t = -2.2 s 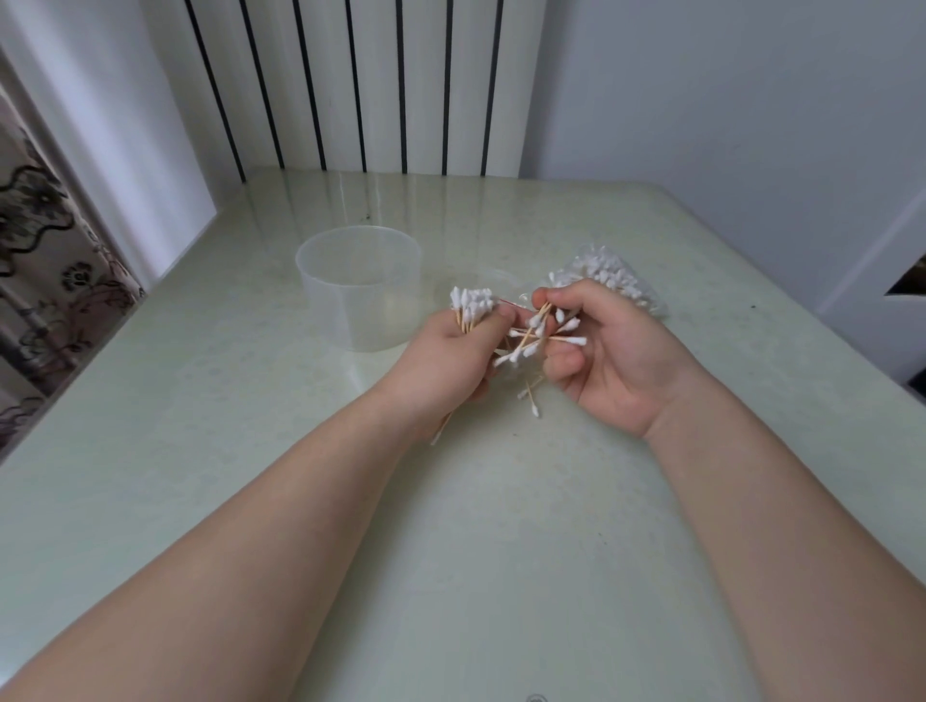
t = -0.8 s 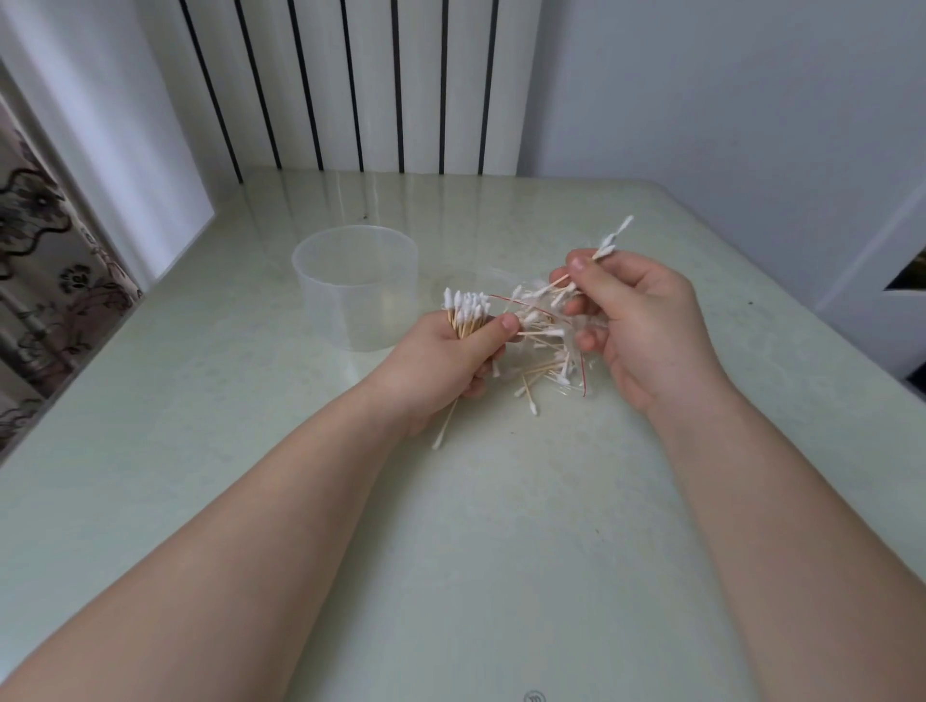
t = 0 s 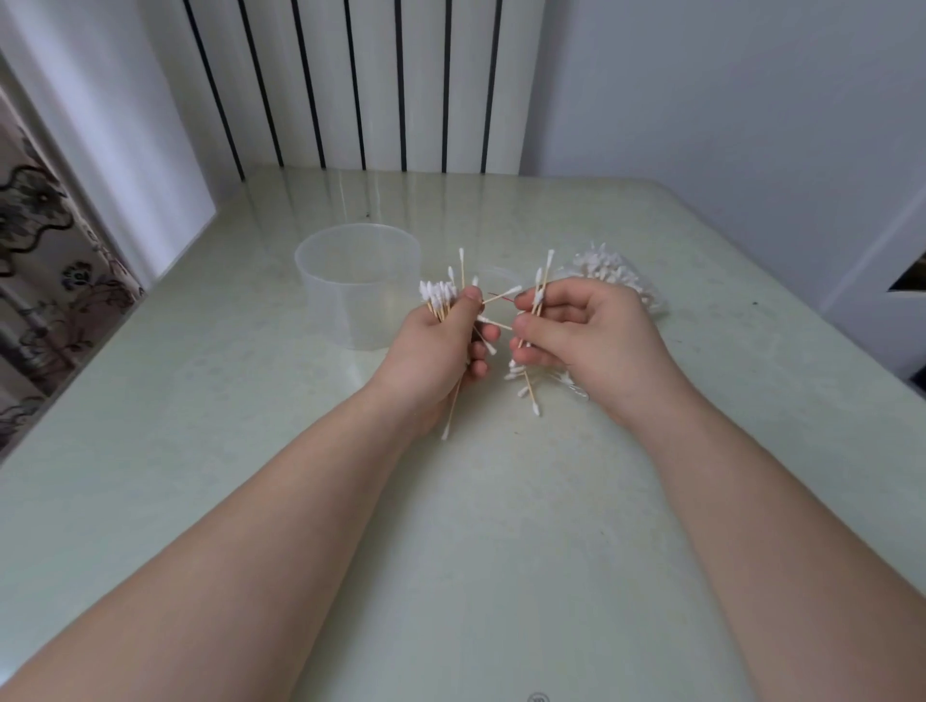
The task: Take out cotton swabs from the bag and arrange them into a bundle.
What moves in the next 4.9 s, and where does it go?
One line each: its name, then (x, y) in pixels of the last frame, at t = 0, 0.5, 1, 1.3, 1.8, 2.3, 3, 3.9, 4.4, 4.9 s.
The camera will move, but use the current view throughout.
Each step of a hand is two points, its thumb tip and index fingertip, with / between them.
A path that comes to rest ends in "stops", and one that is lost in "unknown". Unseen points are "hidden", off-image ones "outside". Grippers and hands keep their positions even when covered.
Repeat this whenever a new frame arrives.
large bundle of cotton swabs: (446, 314) (466, 319) (464, 319) (456, 315) (450, 311) (451, 311) (457, 313) (479, 315) (428, 300) (444, 301)
small bunch of cotton swabs: (537, 300) (566, 300) (604, 278) (560, 291) (532, 306) (527, 303) (529, 310) (525, 330) hidden hidden
single cotton swab: (454, 405) (455, 412) (455, 415) (455, 409) (456, 408) (456, 410) (453, 423) (451, 435) (442, 440) (452, 426)
left hand: (473, 285)/(486, 313) (508, 315)/(516, 337) (498, 307)/(515, 332) (490, 307)/(506, 314) (484, 313)/(504, 307) (490, 308)/(506, 315) (498, 300)/(510, 315) (513, 313)/(519, 321) (456, 270)/(464, 286) (456, 259)/(468, 292)
right hand: (518, 323)/(520, 308) (530, 304)/(539, 293) (580, 261)/(575, 263) (542, 291)/(527, 311) (544, 316)/(514, 305) (523, 312)/(516, 290) (512, 314)/(506, 290) (512, 284)/(497, 308) (503, 314)/(514, 336) (462, 409)/(453, 413)

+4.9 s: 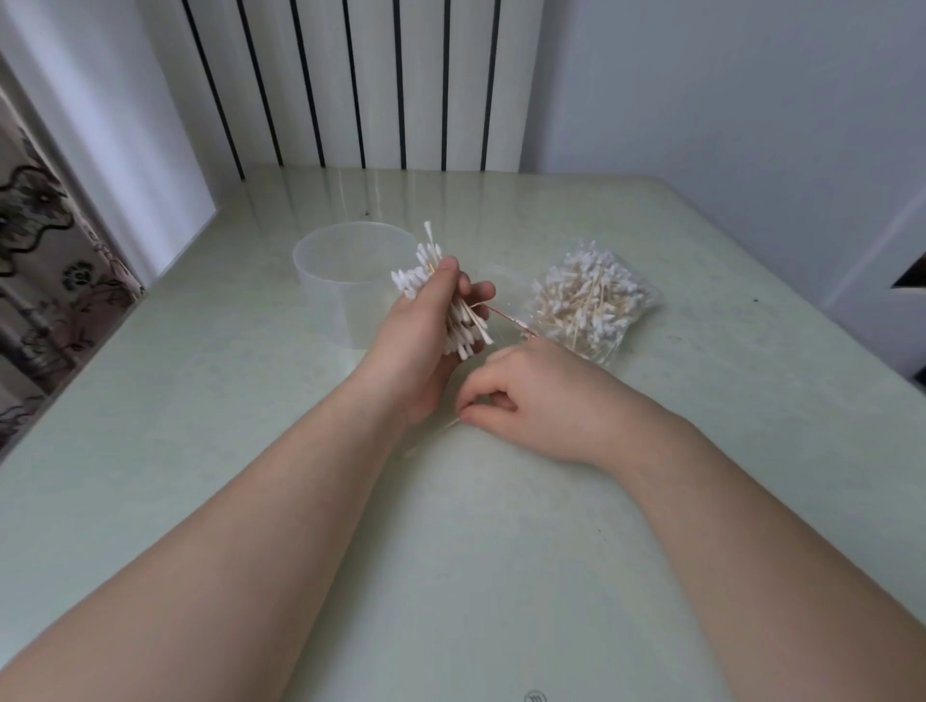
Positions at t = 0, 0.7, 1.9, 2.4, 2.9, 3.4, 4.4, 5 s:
large bundle of cotton swabs: (441, 300) (442, 307) (481, 333) (480, 335) (431, 305) (444, 311) (454, 314) (457, 314)
single cotton swab: (450, 424) (492, 311) hidden hidden hidden hidden hidden hidden
left hand: (454, 257)/(466, 290) (479, 274)/(492, 298) (518, 314)/(535, 335) (523, 325)/(519, 348) (478, 292)/(476, 294) (487, 300)/(488, 302) (495, 305)/(494, 313) (497, 305)/(497, 314)
right hand: (460, 407)/(452, 411) (512, 320)/(506, 322) (461, 439)/(473, 263) (464, 407)/(470, 278) (509, 354)/(500, 314) (505, 380)/(536, 369) (564, 373)/(542, 342) (528, 370)/(515, 360)

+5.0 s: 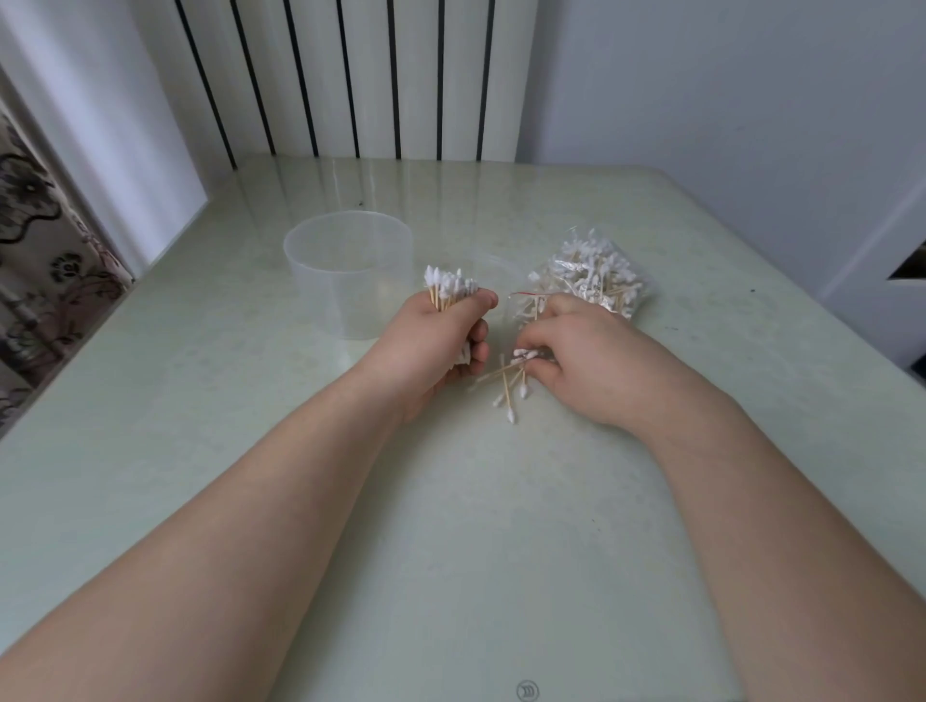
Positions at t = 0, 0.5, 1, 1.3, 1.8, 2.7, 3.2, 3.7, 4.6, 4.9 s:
large bundle of cotton swabs: (450, 304) (437, 296) (436, 280) (460, 293) (411, 275) (473, 303) (447, 297) (467, 309) stops
small bunch of cotton swabs: (521, 362) (521, 325) (536, 295) (539, 292) (520, 325) (542, 284) (551, 275) (558, 272) (502, 302) hidden
left hand: (490, 295)/(491, 304) (474, 277)/(479, 290) (461, 257)/(477, 280) (492, 272)/(494, 306) (440, 239)/(456, 278) (519, 310)/(523, 335) (480, 284)/(502, 300) (510, 304)/(512, 334) stops
right hand: (522, 360)/(509, 351) (524, 316)/(522, 324) (534, 301)/(521, 307) (525, 302)/(514, 305) (492, 355)/(486, 320) (528, 279)/(527, 271) (547, 259)/(565, 219) (571, 252)/(572, 232) (519, 289)/(499, 298) (504, 304)/(484, 262)

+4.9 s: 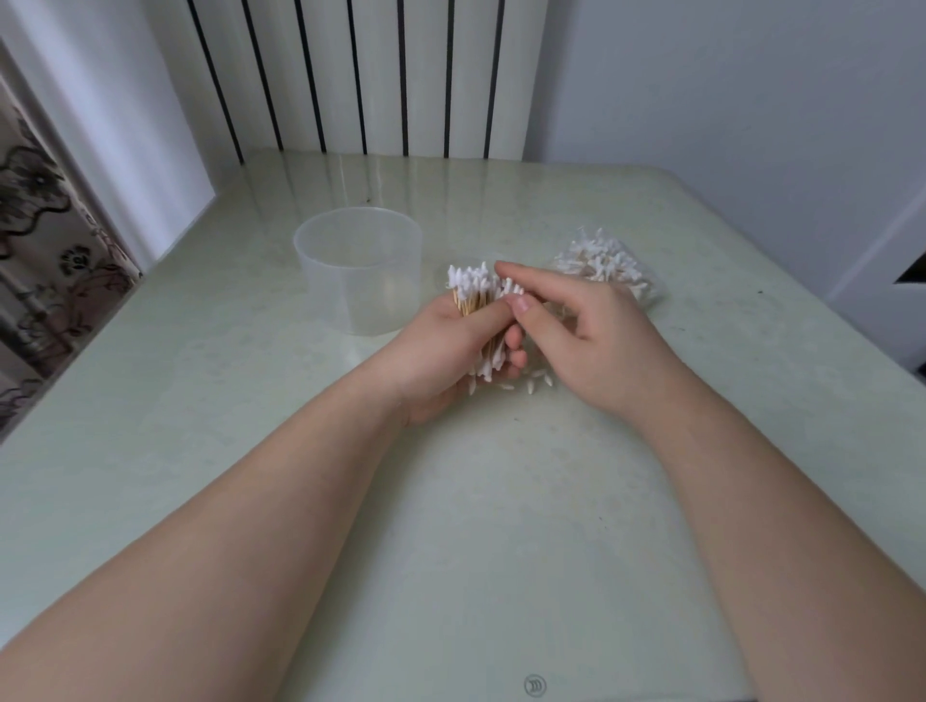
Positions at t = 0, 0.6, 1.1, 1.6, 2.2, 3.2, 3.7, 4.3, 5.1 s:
large bundle of cotton swabs: (482, 311) (475, 306) (480, 310) (436, 287) (424, 281) (443, 289) (453, 293) stops
pair of cotton swabs: hidden hidden hidden (498, 386) (491, 381) (536, 273) hidden hidden hidden
small bunch of cotton swabs: hidden hidden hidden hidden hidden (542, 366) (542, 366) (543, 348) (544, 288)
left hand: (523, 298)/(524, 329) (514, 283)/(510, 318) (520, 297)/(522, 316) (482, 273)/(474, 281) (463, 256)/(462, 270) (498, 262)/(481, 290) (484, 274)/(490, 289) (492, 284)/(497, 299) (515, 271)/(509, 305)
right hand: (514, 301)/(495, 260) (470, 420)/(494, 237) (473, 381)/(487, 253) (498, 362)/(496, 271) (502, 379)/(508, 383) (551, 287)/(540, 262) (538, 321)/(555, 311) (536, 355)/(549, 364) (546, 301)/(531, 317)

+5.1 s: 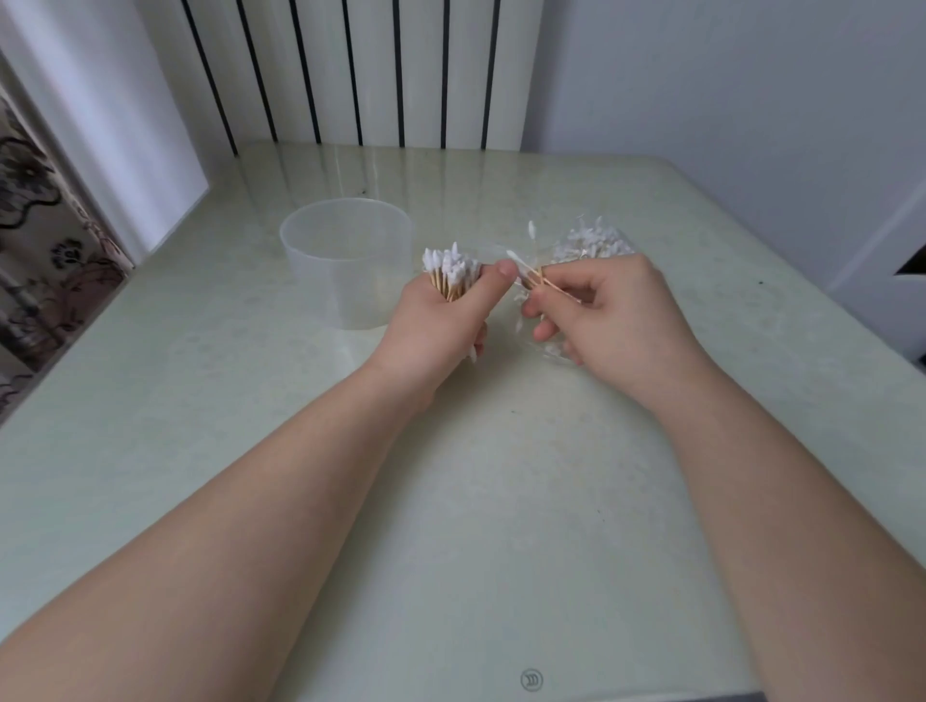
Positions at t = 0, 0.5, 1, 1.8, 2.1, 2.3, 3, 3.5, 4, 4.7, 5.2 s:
large bundle of cotton swabs: (453, 285) (441, 280) (450, 281) (407, 273) (421, 270) (462, 283) (450, 284) (456, 285) (459, 285) (460, 288) (445, 282)
clear plastic bag of cotton swabs: (583, 256) (583, 256) (583, 256) (583, 256) (583, 256) (583, 256) (606, 253) (610, 258) (590, 267) (533, 291) (525, 295)
small bunch of cotton swabs: (541, 278) (519, 290) (504, 300) hidden hidden hidden hidden hidden hidden hidden hidden
small bunch of cotton swabs: hidden hidden hidden hidden hidden hidden hidden hidden hidden (533, 315) (556, 295)
left hand: (512, 261)/(505, 296) (476, 248)/(499, 270) (498, 260)/(496, 289) (446, 244)/(455, 253) (469, 236)/(465, 267) (499, 269)/(501, 303) (484, 269)/(486, 288) (489, 273)/(489, 297) (492, 274)/(495, 294) (492, 284)/(488, 307) (482, 274)/(492, 293)
right hand: (543, 292)/(528, 308) (546, 309)/(519, 303) (512, 308)/(501, 265) (469, 368)/(493, 374) (522, 298)/(546, 327) (498, 320)/(502, 343) (573, 304)/(596, 274) (565, 309)/(615, 275) (574, 320)/(575, 293) (506, 326)/(496, 287) (541, 284)/(525, 272)

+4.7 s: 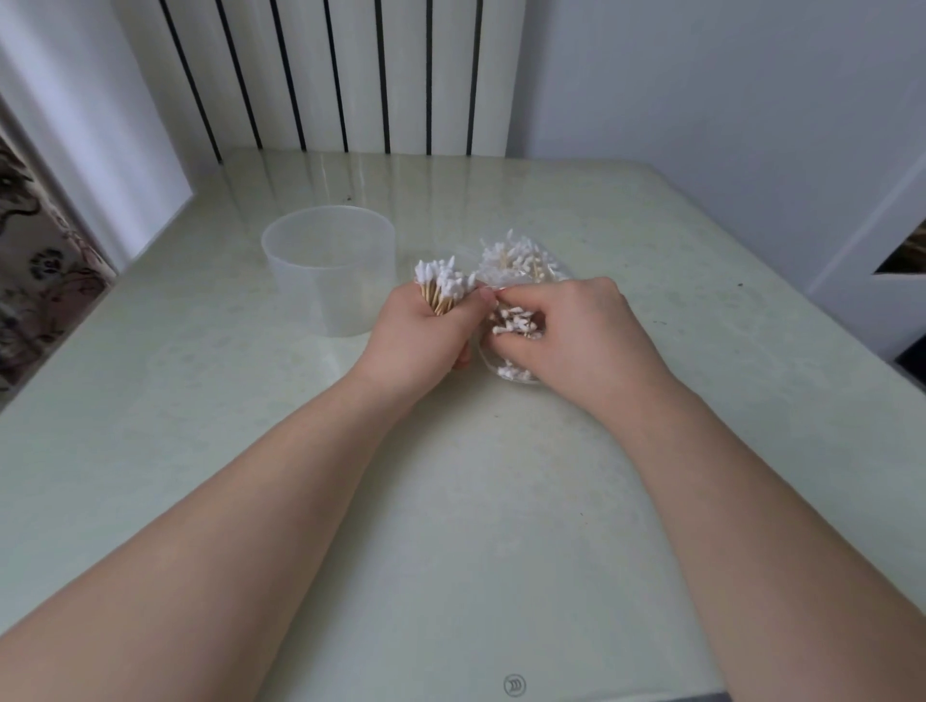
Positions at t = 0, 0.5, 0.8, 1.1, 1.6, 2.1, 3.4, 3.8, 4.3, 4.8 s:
large bundle of cotton swabs: (444, 294) (428, 289) (428, 287) (454, 297) (435, 289) (435, 279) (461, 289) (456, 289) (416, 268) (465, 289)
small bunch of cotton swabs: (517, 320) (538, 300) (541, 299) (547, 295) (545, 279) (533, 280) (527, 271) (559, 249) (525, 292) (524, 279)
left hand: (475, 290)/(473, 313) (465, 281)/(476, 299) (475, 281)/(461, 300) (499, 304)/(487, 314) (469, 295)/(466, 313) (493, 268)/(485, 272) (500, 287)/(496, 262) (480, 281)/(469, 322) (454, 253)/(469, 276) (500, 288)/(494, 316)
right hand: (489, 331)/(479, 294) (523, 289)/(507, 278) (526, 296)/(513, 285) (534, 293)/(518, 283) (565, 274)/(552, 261) (543, 276)/(541, 263) (544, 260)/(548, 246) (586, 236)/(592, 221) (544, 272)/(546, 262) (523, 274)/(526, 260)

